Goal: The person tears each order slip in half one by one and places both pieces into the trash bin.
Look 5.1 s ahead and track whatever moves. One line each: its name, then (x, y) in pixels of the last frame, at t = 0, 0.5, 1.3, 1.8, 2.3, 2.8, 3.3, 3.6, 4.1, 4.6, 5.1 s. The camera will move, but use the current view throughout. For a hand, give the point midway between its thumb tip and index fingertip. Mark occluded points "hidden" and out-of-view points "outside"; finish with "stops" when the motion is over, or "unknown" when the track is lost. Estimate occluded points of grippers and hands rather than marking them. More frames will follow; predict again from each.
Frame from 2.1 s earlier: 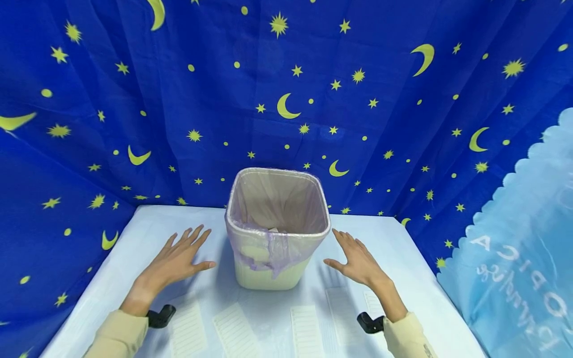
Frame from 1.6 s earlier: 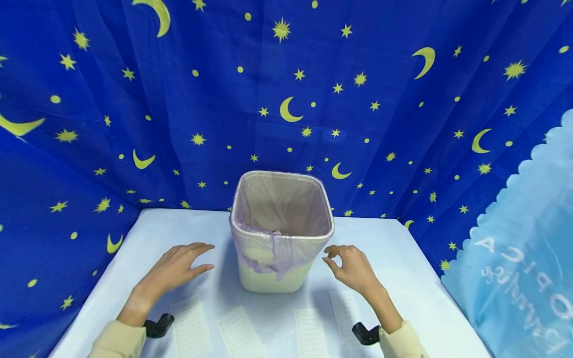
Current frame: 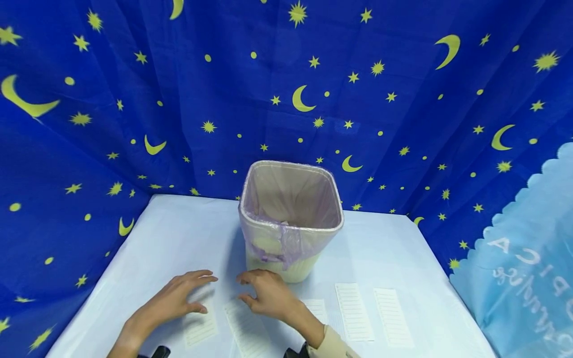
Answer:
white paper order slip: (199, 321) (199, 321) (199, 321) (198, 319) (200, 314) (201, 309) (203, 311) (209, 307) (223, 296) (248, 281) (263, 285)
left hand: (210, 296) (202, 307) (201, 315) (200, 318) (197, 310) (199, 301) (203, 308) (208, 305) (218, 293) (243, 279) (256, 280)
right hand: (235, 291) (209, 309) (208, 318) (209, 318) (205, 316) (205, 308) (210, 307) (215, 299) (234, 287) (257, 275) (267, 275)

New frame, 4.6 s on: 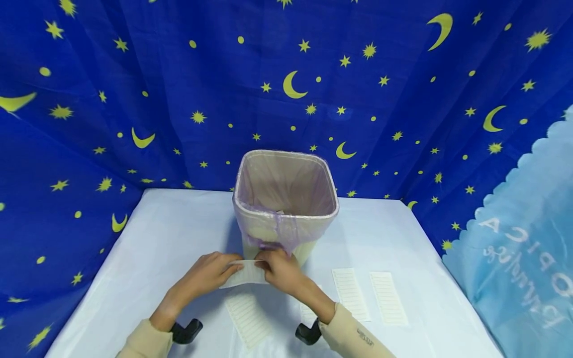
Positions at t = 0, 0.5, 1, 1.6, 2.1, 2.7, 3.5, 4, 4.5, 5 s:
white paper order slip: (244, 272) (259, 275) (266, 278) (272, 280) (275, 282) (267, 276) (271, 276) stops
left hand: (239, 270) (253, 271) (261, 271) (263, 269) (267, 273) (262, 280) (265, 277) (268, 276) (257, 278) (264, 278)
right hand: (254, 266) (264, 266) (268, 267) (274, 264) (274, 266) (269, 273) (272, 269) (272, 268) (265, 275) (268, 269)

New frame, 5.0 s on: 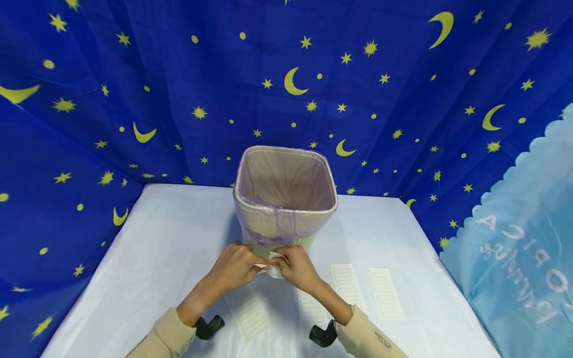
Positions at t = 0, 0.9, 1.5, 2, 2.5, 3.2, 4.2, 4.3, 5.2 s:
white paper order slip: (270, 267) (266, 268) (272, 268) (275, 267) (276, 269) (281, 261) (286, 201) (285, 191) (281, 176)
left hand: (263, 272) (260, 274) (266, 274) (269, 275) (269, 277) (269, 259) (263, 195) (266, 188) (264, 166)
right hand: (267, 264) (265, 270) (268, 269) (273, 267) (277, 267) (283, 259) (296, 199) (296, 189) (296, 171)

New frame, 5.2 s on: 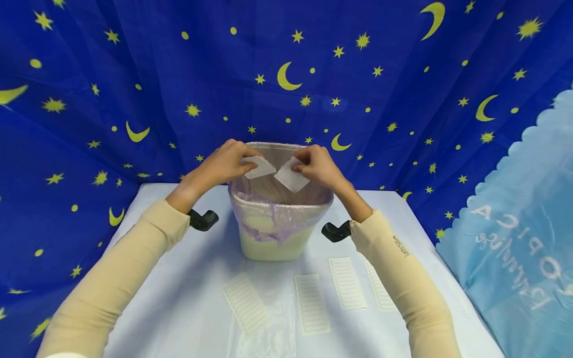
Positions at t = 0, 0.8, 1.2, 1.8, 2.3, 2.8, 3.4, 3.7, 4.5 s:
white paper order slip: (276, 172) (277, 182) (279, 190) hidden hidden hidden hidden hidden hidden
left hand: (259, 163) (266, 173) (265, 180) (264, 175) (256, 182) (252, 209) (242, 232) (245, 242) (243, 281)
right hand: (291, 167) (289, 178) (291, 181) (281, 179) (272, 190) (264, 217) (256, 248) (253, 261) (252, 285)

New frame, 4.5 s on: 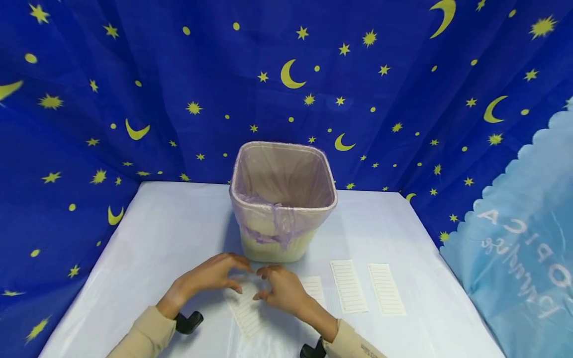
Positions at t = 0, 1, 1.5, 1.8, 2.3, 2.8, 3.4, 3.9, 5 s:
white paper order slip: (246, 307) (246, 307) (246, 307) (246, 307) (247, 305) (247, 301) (248, 297) (250, 291) (256, 288)
left hand: (244, 283) (244, 289) (244, 293) (243, 294) (239, 298) (241, 296) (245, 292) (250, 287) (252, 282)
right hand: (253, 287) (255, 297) (253, 299) (254, 301) (253, 302) (252, 297) (253, 288) (255, 282) (262, 275)

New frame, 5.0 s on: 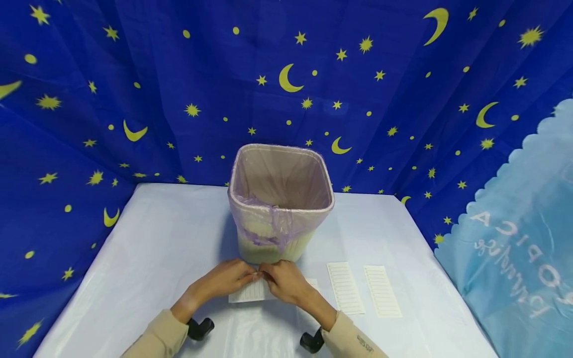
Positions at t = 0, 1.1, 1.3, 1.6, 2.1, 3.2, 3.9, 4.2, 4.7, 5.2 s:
white paper order slip: (254, 289) (258, 286) (259, 286) (260, 285) (256, 289) (262, 282) (267, 281) (265, 283) (263, 276) (267, 272)
right hand: (259, 277) (261, 270) (261, 271) (262, 271) (258, 273) (259, 272) (265, 271) (262, 274) (260, 275) (264, 264)

